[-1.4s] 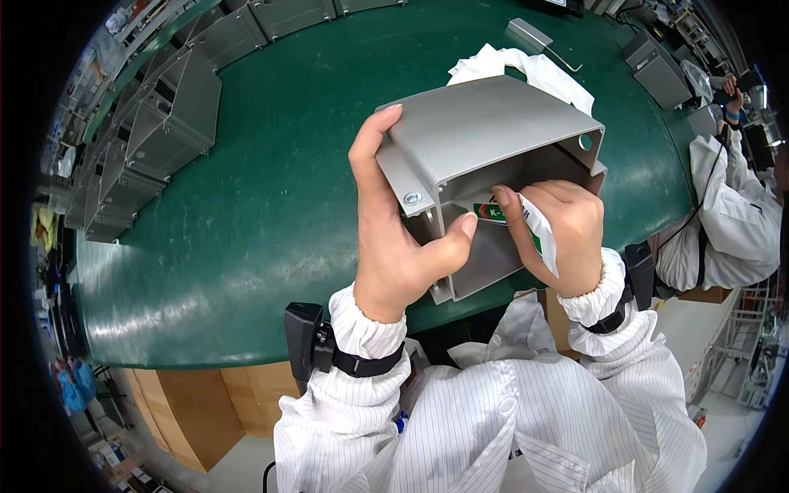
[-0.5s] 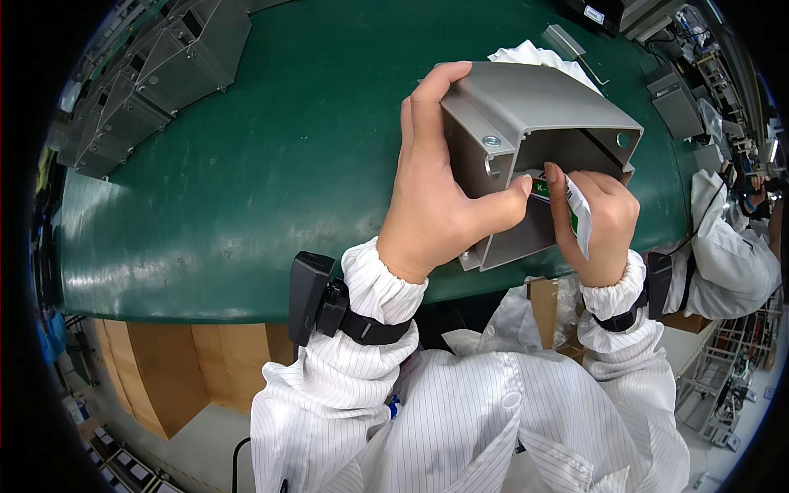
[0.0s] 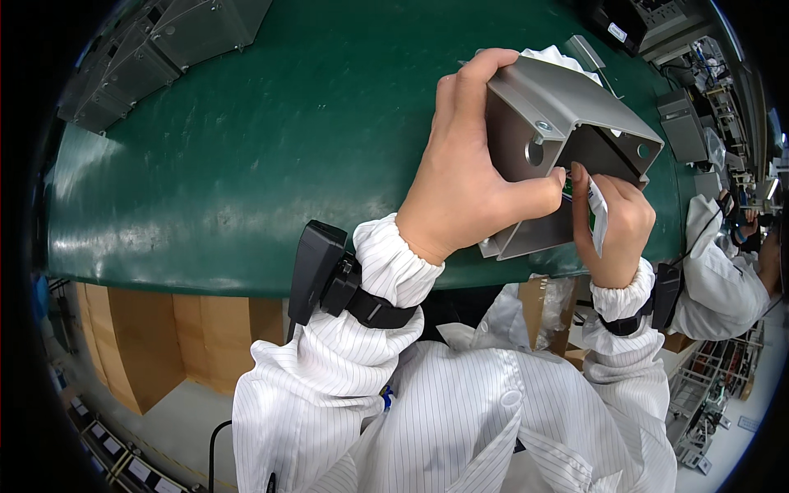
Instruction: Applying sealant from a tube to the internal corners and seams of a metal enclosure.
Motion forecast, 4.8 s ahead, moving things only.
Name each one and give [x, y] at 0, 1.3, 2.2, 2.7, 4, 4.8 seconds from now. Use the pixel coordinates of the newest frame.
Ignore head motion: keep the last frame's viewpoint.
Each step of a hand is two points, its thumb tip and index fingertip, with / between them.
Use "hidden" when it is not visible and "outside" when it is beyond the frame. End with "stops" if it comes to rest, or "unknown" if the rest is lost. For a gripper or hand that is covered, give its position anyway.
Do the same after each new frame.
gray metal enclosure: [561, 142] [560, 140] [557, 142] [560, 147] [630, 157] [620, 154]
white and green sealant tube: [589, 200] [614, 201] [613, 202] [595, 183] [572, 185] [575, 188]
left hand: [533, 173]/[509, 56] [565, 185]/[513, 54] [573, 187]/[510, 44] [533, 197]/[455, 56] [627, 182]/[633, 52] [609, 165]/[611, 38]
right hand: [572, 170]/[586, 190] [594, 168]/[606, 183] [592, 166]/[605, 183] [590, 161]/[599, 174] [568, 162]/[574, 178] [569, 167]/[573, 174]

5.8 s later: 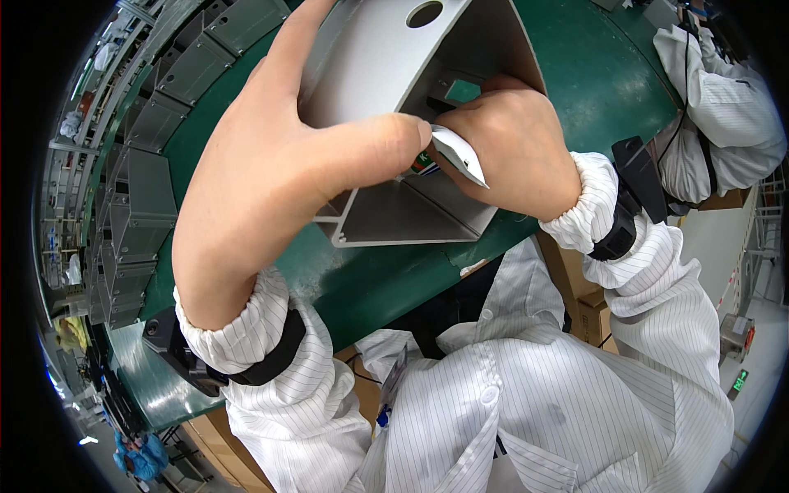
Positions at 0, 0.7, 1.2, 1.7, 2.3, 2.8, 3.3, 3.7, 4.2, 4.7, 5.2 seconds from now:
gray metal enclosure: [417, 104] [436, 84] [457, 96] [449, 91] [456, 91] [453, 87] [444, 87] [440, 80] [440, 70] stops
white and green sealant tube: [446, 153] [444, 155] [444, 174] [443, 164] [447, 169] [451, 156] [448, 128] [460, 120] [459, 130] [476, 90] [475, 104]
left hand: [423, 145]/outside [392, 136]/[332, 56] [431, 180]/[353, 77] [425, 160]/[335, 67] [431, 154]/[337, 57] [433, 143]/[338, 55] [418, 137]/[349, 48] [419, 129]/[351, 53] [416, 131]/[350, 57] [418, 137]/[354, 57] [424, 139]/[357, 56]
right hand: [425, 153]/[425, 131] [429, 139]/[452, 151] [445, 166]/[455, 156] [442, 155]/[465, 149] [430, 150]/[454, 151] [441, 136]/[463, 138] [453, 127]/[465, 118] [438, 116]/[453, 90] [424, 127]/[442, 87] [436, 79]/[441, 64] [432, 95]/[437, 92]

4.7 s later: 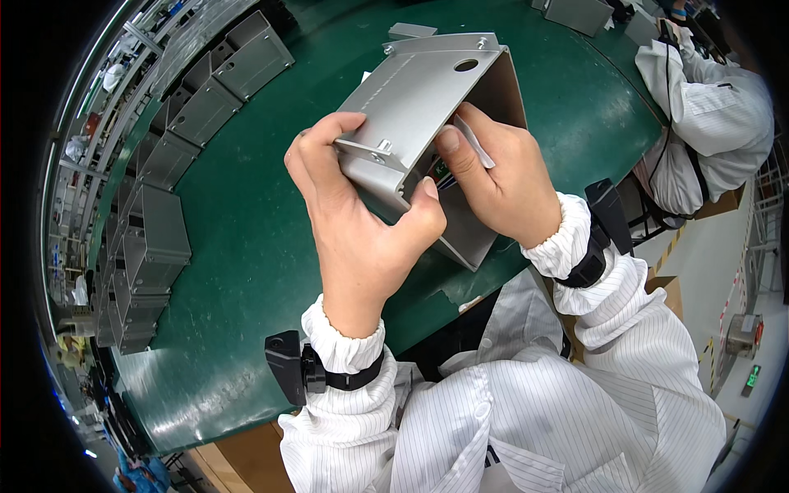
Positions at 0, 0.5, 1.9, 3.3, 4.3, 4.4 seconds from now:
white and green sealant tube: [464, 145] [463, 158] [466, 168] [464, 173] [466, 167] [466, 166]
right hand: [427, 140]/[432, 121] [425, 154]/[429, 148] [440, 187]/[471, 175] [448, 162]/[471, 173] [452, 147]/[475, 157] [453, 146]/[476, 156]

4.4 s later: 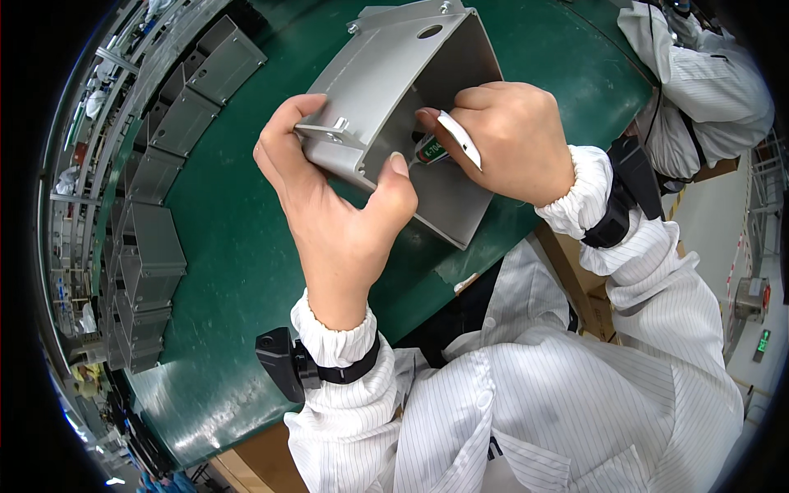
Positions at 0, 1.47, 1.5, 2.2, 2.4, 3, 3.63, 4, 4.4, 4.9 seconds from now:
gray metal enclosure: [402, 117] [392, 129] [394, 129] [395, 130] [393, 129] [401, 133] [399, 135] [404, 138] [399, 136] [392, 136]
white and green sealant tube: [446, 141] [433, 131] [430, 135] [431, 132] [427, 128] [430, 127] [422, 138] [430, 142] [427, 143] [433, 139]
left hand: [390, 168]/[316, 101] [406, 181]/[268, 108] [404, 181]/[270, 103] [386, 139]/[300, 59] [384, 138]/[296, 61] [406, 120]/[315, 50] [395, 112]/[306, 54] [395, 111]/[307, 54] [386, 104]/[307, 52] [382, 89]/[306, 52]
right hand: [431, 121]/[456, 129] [440, 121]/[454, 127] [440, 124]/[456, 131] [428, 119]/[439, 126] [422, 116]/[442, 126] [417, 122]/[435, 127] [428, 133]/[446, 140] [430, 132]/[451, 140] [425, 131]/[447, 139] [428, 140]/[448, 134]

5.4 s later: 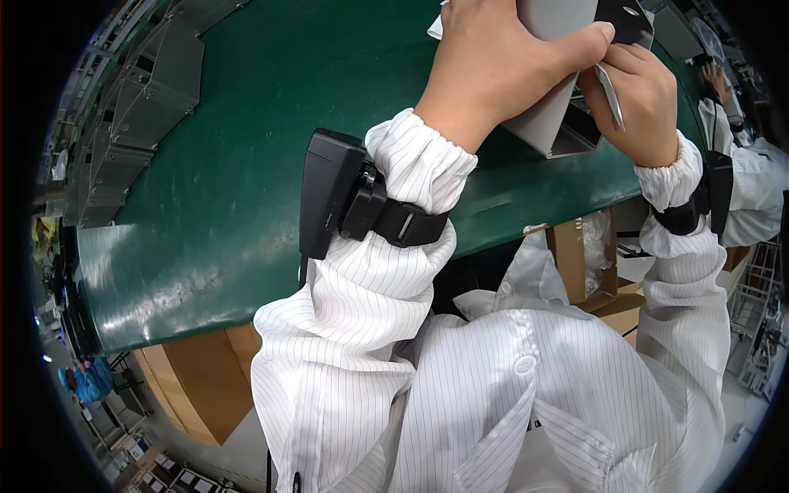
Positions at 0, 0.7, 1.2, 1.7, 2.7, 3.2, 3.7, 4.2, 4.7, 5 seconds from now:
gray metal enclosure: [573, 59] [552, 75] [549, 75] [546, 64] [530, 56] [542, 54] [538, 51] [554, 65] stops
white and green sealant tube: [607, 94] [591, 86] [574, 80] [558, 74] [544, 64] [535, 70] [547, 74] [575, 87] stops
left hand: [594, 32]/outside [597, 22]/outside [577, 17]/outside [572, 18]/outside [551, 12]/outside [559, 23]/outside [543, 27]/outside [548, 74]/outside stops
right hand: [569, 68]/[580, 67] [573, 76]/[580, 69] [567, 77]/[578, 75] [560, 79]/[580, 82] [558, 72]/[569, 68] [544, 63]/[554, 62] [543, 55]/[565, 71] [564, 61]/[587, 85] [563, 58]/[578, 77] [563, 56]/[576, 75]

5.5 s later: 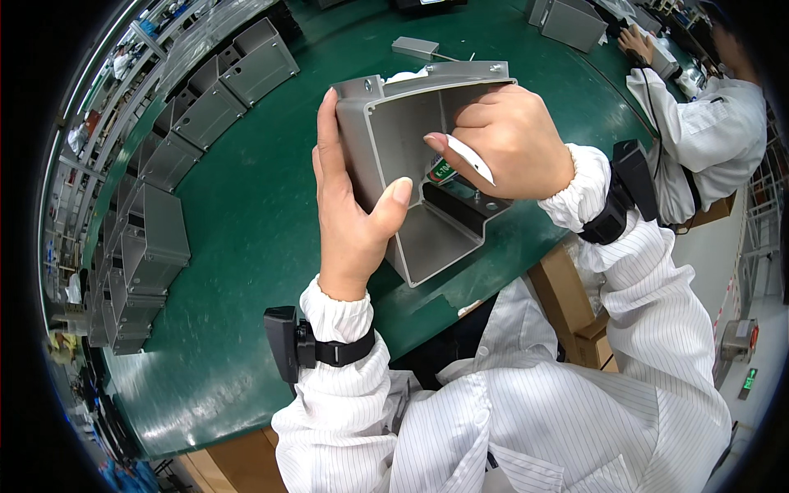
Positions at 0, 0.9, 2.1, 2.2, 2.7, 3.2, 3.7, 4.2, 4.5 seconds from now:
gray metal enclosure: [422, 164] [420, 164] [421, 167] [424, 167] [427, 164] [390, 159] [372, 161] [340, 170] [331, 175]
white and green sealant tube: [459, 160] [455, 162] [505, 172] [512, 172] [596, 77] [525, 44] stops
left hand: [408, 185]/[328, 94] [403, 186]/[327, 98] [405, 190]/[328, 97] [404, 191]/[327, 98] [401, 185]/[324, 105] [340, 158]/[291, 151] [308, 165]/[282, 169] [257, 199]/[288, 175] [248, 225]/[275, 178]
right hand: [436, 143]/[472, 152] [433, 144]/[466, 154] [486, 148]/[513, 154] [503, 143]/[527, 151] [582, 62]/[586, 110] [519, 64]/[521, 80] [531, 63]/[529, 80] stops

